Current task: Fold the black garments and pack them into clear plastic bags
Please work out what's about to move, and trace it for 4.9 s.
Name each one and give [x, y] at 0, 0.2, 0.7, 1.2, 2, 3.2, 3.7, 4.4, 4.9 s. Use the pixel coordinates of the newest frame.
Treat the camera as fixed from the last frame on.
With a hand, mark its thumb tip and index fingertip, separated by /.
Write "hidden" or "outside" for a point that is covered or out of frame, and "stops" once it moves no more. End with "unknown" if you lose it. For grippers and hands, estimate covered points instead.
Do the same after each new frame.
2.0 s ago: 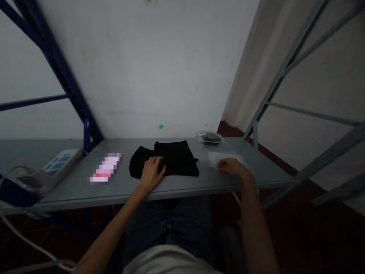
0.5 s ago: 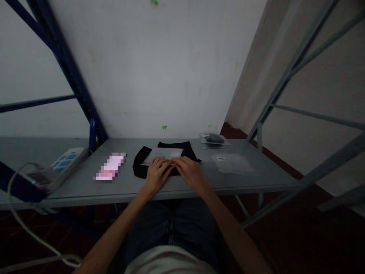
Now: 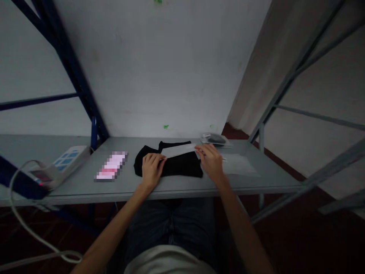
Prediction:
clear plastic bag: [179, 150] [182, 149] [175, 152] [172, 153] [171, 150] [162, 152] [163, 149] stops
folded black garment: [181, 165] [181, 165] hidden hidden hidden [183, 163] [183, 163] [176, 159] [173, 158]
left hand: [165, 160]/[166, 159] [164, 159]/[164, 158] [170, 165]/[170, 166] [166, 169]/[173, 166] [161, 163]/[165, 156] stops
right hand: [197, 150]/[192, 149] [205, 148]/[200, 147] [191, 156]/[187, 155] [178, 161]/[178, 163] [181, 158]/[179, 157] [180, 153]/[183, 149] [185, 158]/[186, 151] [180, 150]/[182, 145] [175, 154]/[175, 150]

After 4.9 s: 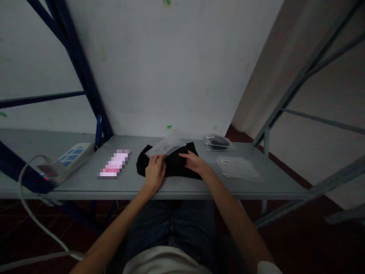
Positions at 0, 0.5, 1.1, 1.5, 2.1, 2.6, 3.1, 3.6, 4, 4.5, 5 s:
clear plastic bag: [167, 146] [167, 148] [169, 151] [168, 152] [172, 155] [174, 155] [173, 156] [173, 155] [171, 154] [177, 154] [179, 153]
left hand: [164, 162]/[167, 156] [164, 162]/[168, 156] [166, 161]/[171, 157] [166, 164]/[168, 157] [172, 168]/[170, 160] [167, 162]/[169, 159] [154, 154]/[151, 155] [155, 160]/[153, 157] [154, 159]/[150, 157] [161, 158]/[160, 156] [168, 173]/[167, 165]

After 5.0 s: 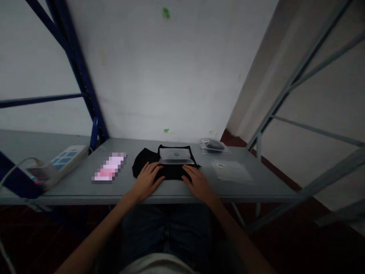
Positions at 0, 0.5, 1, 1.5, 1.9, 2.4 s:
left hand: [164, 177]/[164, 168] [167, 184]/[169, 172] stops
right hand: [183, 176]/[182, 166] [178, 184]/[178, 171] stops

